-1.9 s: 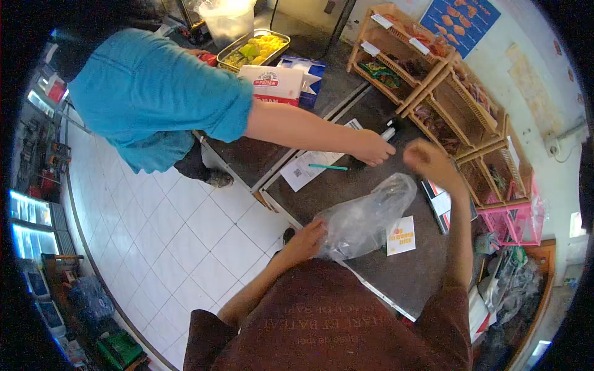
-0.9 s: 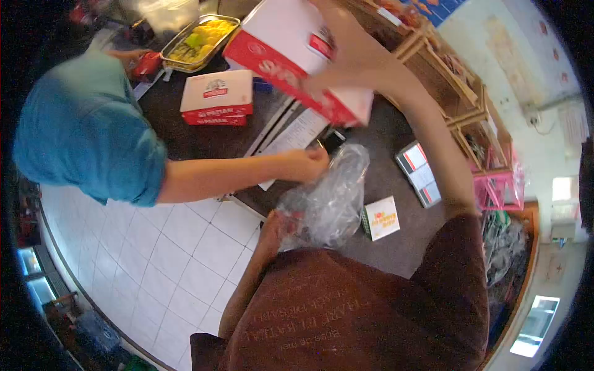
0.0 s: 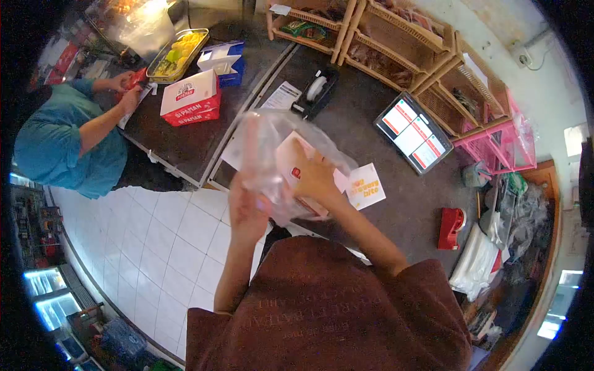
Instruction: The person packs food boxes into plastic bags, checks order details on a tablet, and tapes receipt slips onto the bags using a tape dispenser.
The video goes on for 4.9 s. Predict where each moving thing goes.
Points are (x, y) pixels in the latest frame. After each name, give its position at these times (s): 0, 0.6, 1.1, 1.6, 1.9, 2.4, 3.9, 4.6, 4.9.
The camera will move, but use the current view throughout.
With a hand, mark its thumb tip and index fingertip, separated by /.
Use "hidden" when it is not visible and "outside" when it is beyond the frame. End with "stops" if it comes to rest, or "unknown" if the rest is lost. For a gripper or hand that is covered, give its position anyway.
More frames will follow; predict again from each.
clear plastic carrier bag: (283, 162) (338, 150) (357, 184) (345, 138) (386, 186) (354, 171) (252, 195) (239, 194) (256, 203)
red and white Si Paman food box: (311, 172) (345, 148) (366, 157) (360, 106) (335, 103) (269, 135) (286, 189) stops
red and white Si Paman food box: (190, 95) (190, 95) (190, 95) (190, 95) (190, 95) (190, 95) (190, 95) (178, 95) (293, 142)
left hand: (268, 200)/(264, 173) (333, 246)/(335, 219) (287, 192)/(285, 175) (324, 237)/(328, 216) (398, 315)/(420, 292) (301, 183)/(321, 178) (222, 198)/(206, 196) (205, 217)/(224, 225) (296, 229)/(237, 197)
right hand: (291, 190)/(297, 143) (342, 148)/(369, 110) (365, 154)/(377, 118) (328, 149)/(370, 101) (323, 121)/(366, 71) (274, 175)/(287, 106) (290, 142)/(291, 135) (188, 110)/(170, 74) (355, 166)/(281, 99)

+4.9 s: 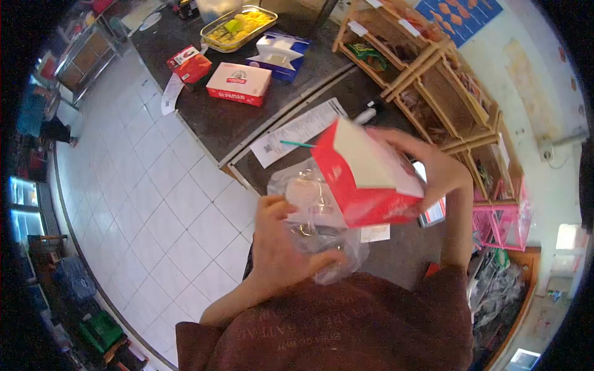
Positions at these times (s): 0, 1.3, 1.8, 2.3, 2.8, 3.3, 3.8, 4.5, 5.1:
clear plastic carrier bag: (314, 218) (316, 216) (305, 200) (325, 216) (316, 218) (323, 221) (307, 213) (339, 211) (348, 208)
red and white Si Paman food box: (367, 174) (330, 196) stops
red and white Si Paman food box: (239, 84) (235, 83) (256, 86) (307, 216) (308, 201) stops
small white box with yellow lettering: (375, 233) (375, 233) (377, 229) (379, 225) (381, 222) (372, 219) (386, 247) (353, 213) (353, 213)
left hand: (345, 254)/(294, 206) (287, 265)/(281, 230) (247, 213)/(220, 160) (312, 322)/(257, 240) (334, 292)/(279, 210) (320, 288)/(330, 263) (303, 285)/(299, 240) (317, 288)/(324, 226) (341, 269)/(341, 207)
right hand: (414, 216)/(372, 132) (230, 88)/(229, 60) (248, 95)/(255, 61) (348, 247)/(334, 198) (363, 239)/(390, 211) (361, 229)/(387, 209) (388, 281)/(398, 230) (415, 212)/(426, 197) (424, 209)/(441, 195)

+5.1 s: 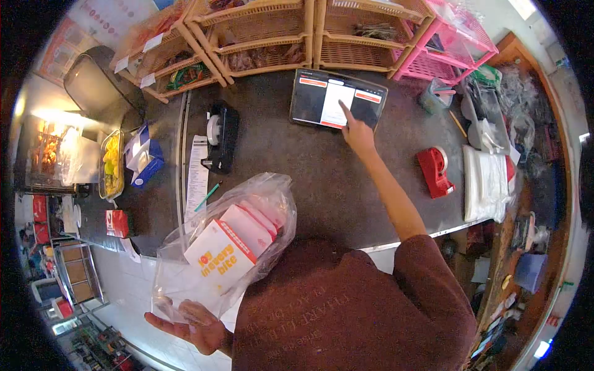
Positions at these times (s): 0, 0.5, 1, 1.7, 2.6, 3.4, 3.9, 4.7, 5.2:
clear plastic carrier bag: (227, 246) (227, 248) (221, 250) (236, 235) (319, 166) (327, 181) stops
thin clear plastic gloves: hidden hidden hidden hidden (496, 140) (498, 134) (481, 122) (512, 130) (506, 153)
left hand: (190, 334)/(146, 313) (190, 330)/(144, 316) (188, 347)/(150, 330) (150, 357)/(88, 302) (269, 208)/(197, 148) (521, 147)/(524, 142) (500, 119)/(495, 117) (502, 137)/(507, 134) (514, 172)/(516, 156)
right hand: (346, 128)/(344, 101) (338, 148)/(336, 123) (257, 208)/(259, 207) (352, 157)/(326, 164) (506, 142)/(505, 140) (506, 133)/(506, 133) (492, 145)/(492, 141) (519, 128)/(517, 129) (503, 156)/(500, 142)

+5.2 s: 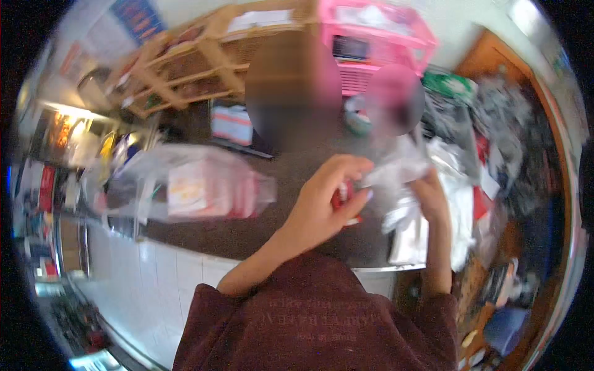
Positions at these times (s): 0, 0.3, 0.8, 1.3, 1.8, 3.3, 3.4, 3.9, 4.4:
clear plastic carrier bag: (181, 185) (181, 185) (195, 203) (178, 189) (179, 195) (221, 192) (212, 212) (210, 200) (206, 201)
red and white Si Paman food box: (215, 190) (215, 190) (215, 190) (215, 190) hidden hidden hidden (208, 217) (208, 209)
small white box with yellow lettering: (187, 191) (187, 191) (187, 191) (187, 191) (187, 191) hidden hidden (189, 204) (189, 195)
thin clear plastic gloves: (397, 172) (411, 118) hidden hidden hidden hidden hidden hidden hidden
left hand: (364, 197)/(365, 170) (89, 211)/(69, 214) (123, 264)/(124, 253) (78, 196)/(82, 191) (138, 209)/(117, 166) (179, 204)/(177, 182) (191, 202)/(180, 177) (180, 204)/(179, 199) (178, 196)/(180, 189)
right hand: (406, 178)/(406, 159) (411, 141)/(433, 119) (153, 247)/(155, 239) (162, 177)/(183, 149) (101, 185)/(107, 172) (180, 194)/(174, 181) (157, 208)/(149, 203) (252, 113)/(252, 111) (365, 109)/(369, 108)

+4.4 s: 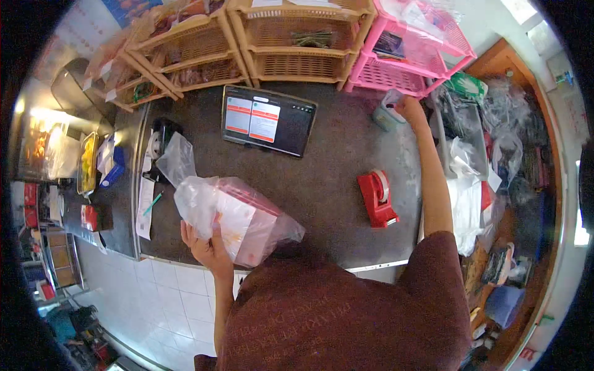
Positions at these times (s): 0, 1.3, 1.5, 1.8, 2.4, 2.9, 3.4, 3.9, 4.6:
clear plastic carrier bag: (234, 215) (218, 222) (212, 221) (211, 226) (214, 224) (217, 222) (218, 221) (210, 217) (233, 210)
small white box with yellow lettering: (230, 221) (220, 234) stops
long white receipt slip: (146, 199) (146, 199) (146, 199) (146, 199) (146, 199) (146, 199) (146, 199) (146, 199) (147, 176)
left hand: (214, 223)/(214, 213) (204, 228)/(198, 224) (204, 224)/(194, 215) (200, 248)/(199, 240) (215, 237)/(212, 232) (215, 239)/(212, 237) (216, 239)/(211, 235) (213, 239)/(202, 234) (141, 163)/(134, 161)
right hand: (397, 107)/(400, 106) (230, 232)/(219, 221) (227, 240)/(215, 230) (225, 232)/(212, 228) (227, 227)/(220, 223) (230, 222)/(224, 218) (230, 222)/(231, 218) (233, 238)/(230, 236) (313, 224)/(318, 222)

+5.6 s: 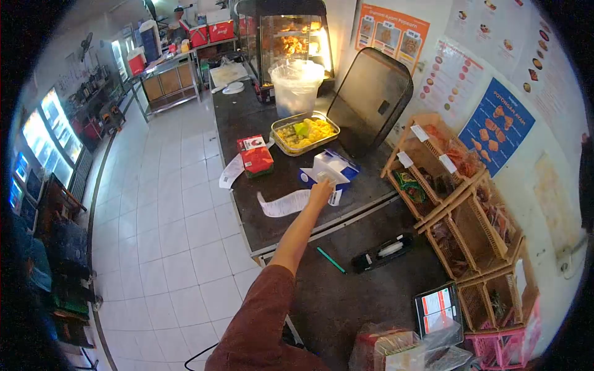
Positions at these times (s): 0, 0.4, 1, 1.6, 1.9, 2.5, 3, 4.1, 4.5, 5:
long white receipt slip: (288, 202) (280, 191) (286, 195) (305, 161) outside outside outside outside stops
left hand: (328, 193)/(329, 189) (318, 195)/(322, 192) (320, 199)/(322, 190) (297, 158)/(286, 151) outside outside outside outside outside outside
right hand: (398, 342)/(414, 342) (399, 346)/(414, 347) (401, 349)/(415, 350) outside outside outside outside outside outside outside

